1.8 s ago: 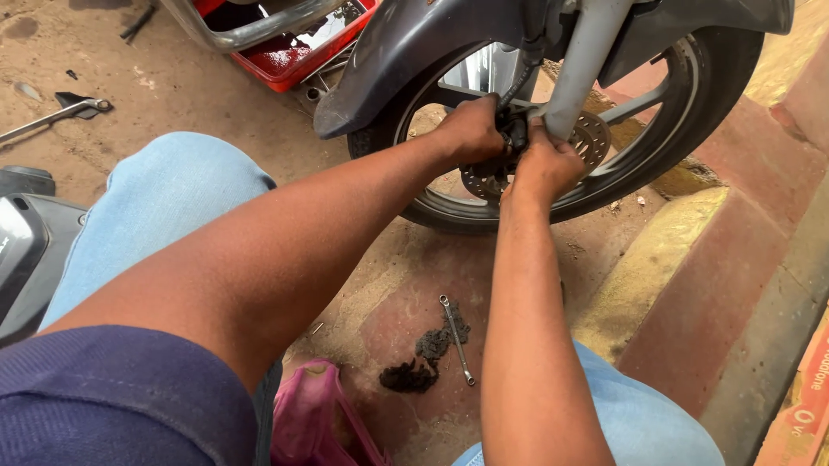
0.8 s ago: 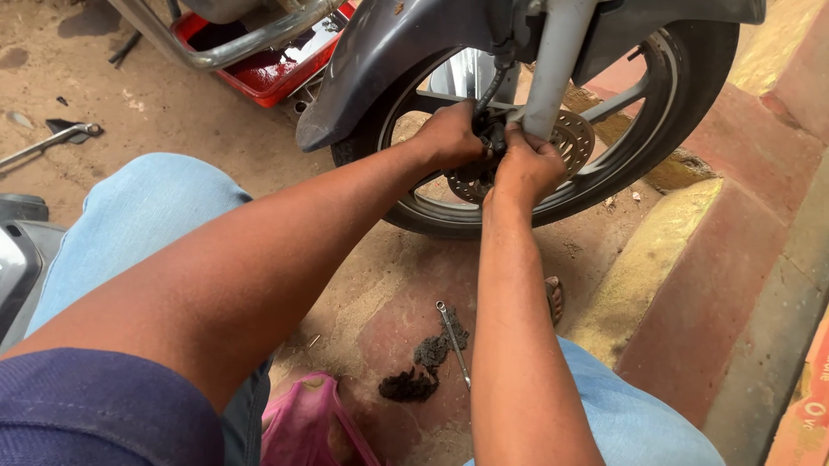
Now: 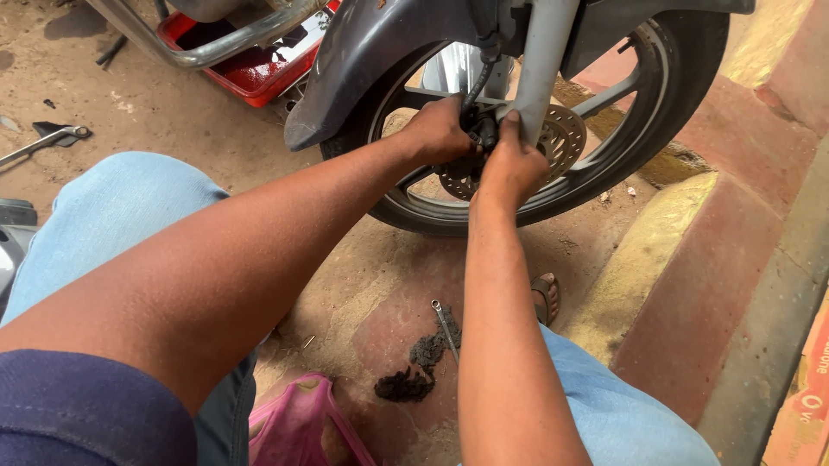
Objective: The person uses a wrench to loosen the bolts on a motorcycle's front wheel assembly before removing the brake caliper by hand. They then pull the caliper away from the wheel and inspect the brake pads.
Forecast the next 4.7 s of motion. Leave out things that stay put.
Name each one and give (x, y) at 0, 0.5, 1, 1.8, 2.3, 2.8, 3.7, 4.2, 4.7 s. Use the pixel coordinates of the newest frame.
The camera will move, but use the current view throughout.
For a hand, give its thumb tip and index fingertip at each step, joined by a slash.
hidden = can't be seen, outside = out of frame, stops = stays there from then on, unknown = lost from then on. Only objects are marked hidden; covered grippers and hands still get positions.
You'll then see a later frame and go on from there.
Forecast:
right hand: (512, 118)/(498, 129) (503, 119)/(504, 128) (509, 113)/(494, 132) (504, 113)/(502, 127) outside (485, 79)/(496, 116) (502, 115)/(496, 139) (499, 111)/(484, 151) (496, 119)/(497, 132)

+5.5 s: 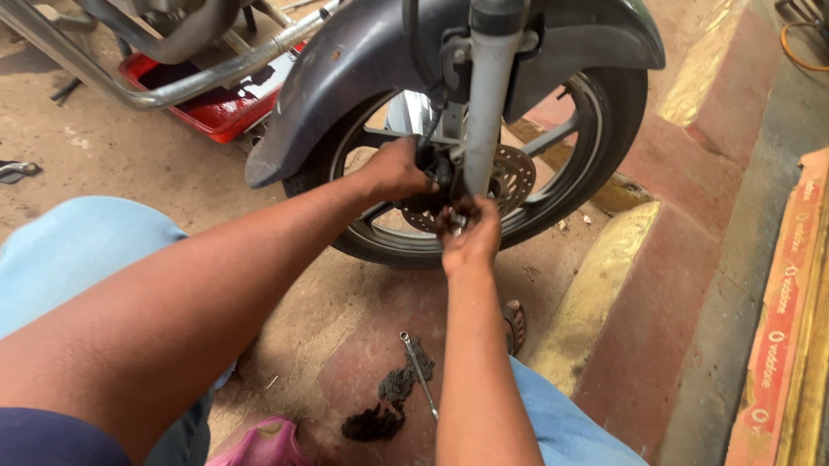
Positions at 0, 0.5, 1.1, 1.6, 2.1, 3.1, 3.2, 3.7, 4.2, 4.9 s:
left hand: (433, 186)/(421, 153) (436, 192)/(422, 164) (434, 195)/(420, 162) (432, 194)/(423, 162) (432, 196)/(421, 162) (425, 205)/(417, 159) (424, 204)/(420, 161) (421, 204)/(423, 172) (417, 209)/(420, 166) (416, 214)/(413, 168)
right hand: (476, 201)/(470, 199) (438, 212)/(425, 213) (447, 209)/(445, 215) (452, 198)/(449, 205) (446, 211)/(440, 218) (440, 209)/(436, 218) (441, 210)/(438, 216) (442, 214)/(439, 214) (446, 210)/(441, 218) (444, 220)/(441, 223)

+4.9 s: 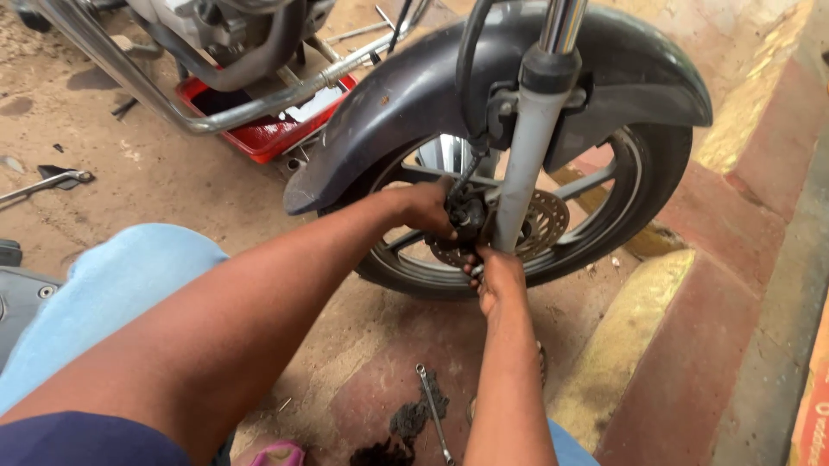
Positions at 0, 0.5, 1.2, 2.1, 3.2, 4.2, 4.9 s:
left hand: (450, 240)/(449, 194) (449, 249)/(449, 236) (452, 247)/(459, 192) (454, 245)/(457, 183) (455, 247)/(458, 187) (441, 250)/(446, 195) (440, 233)/(439, 226)

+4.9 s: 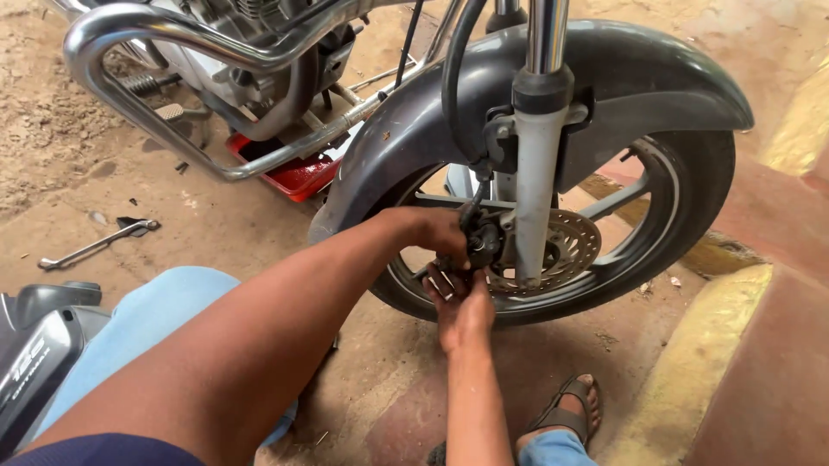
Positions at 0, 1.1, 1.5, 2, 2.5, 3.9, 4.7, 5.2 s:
black brake caliper: (482, 242) (548, 292) (561, 275) (573, 277) (543, 278) (551, 319) (542, 326) (559, 322)
left hand: (459, 264)/(460, 256) (523, 236)/(580, 298) (530, 221)/(599, 256) (549, 232)/(613, 255) (538, 239)/(599, 257) (509, 233)/(562, 273) (525, 258)/(556, 281) (529, 259)/(558, 287)
right hand: (473, 269)/(453, 257) (603, 375)/(630, 333) (509, 355)/(609, 236) (532, 357)/(595, 225) (536, 348)/(588, 235) (577, 313)/(617, 273) (571, 316)/(570, 291) (681, 220)/(603, 210)

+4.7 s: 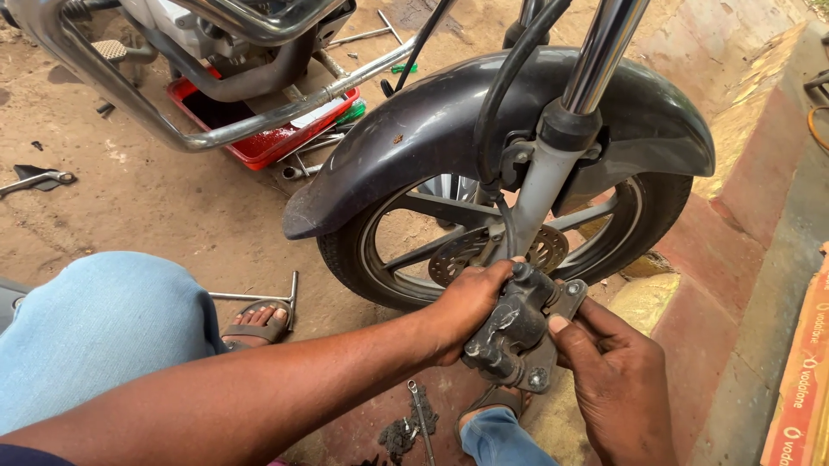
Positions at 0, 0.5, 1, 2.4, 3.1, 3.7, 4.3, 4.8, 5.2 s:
black brake caliper: (522, 328) (534, 323) (542, 317) (544, 313) (547, 311) (527, 304) (522, 314) stops
left hand: (513, 263)/(536, 285) (514, 262)/(536, 290) (509, 255)/(538, 291) (581, 211)/(563, 261) (574, 196)/(570, 262) (553, 162)/(559, 232) (578, 189)/(568, 261) (584, 198)/(567, 271) (578, 193)/(564, 264)
right hand: (554, 323)/(551, 298) (684, 264)/(604, 236) (738, 275)/(616, 218) (523, 346)/(573, 337) (514, 349)/(571, 343) (542, 355)/(588, 302) (536, 356)/(578, 306) (530, 360)/(560, 307) (532, 364)/(562, 301)

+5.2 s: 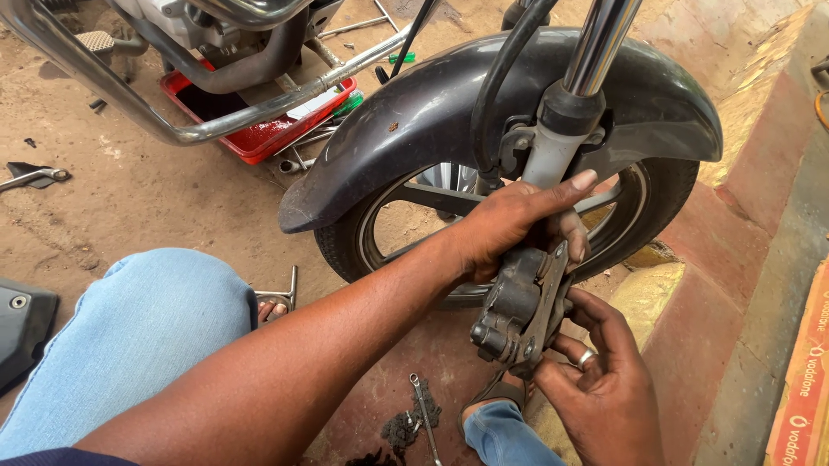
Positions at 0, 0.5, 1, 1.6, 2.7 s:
black brake caliper: (523, 307) (523, 300) (522, 307) (519, 301) (551, 280)
left hand: (586, 179)/(571, 254) (579, 168)/(572, 245) (582, 178)/(571, 254) (580, 171)/(571, 244) (574, 165)/(585, 190)
right hand: (537, 359)/(569, 293) (539, 355)/(569, 291) (548, 346)/(569, 293) (545, 342)/(567, 289) (594, 308)/(583, 271)

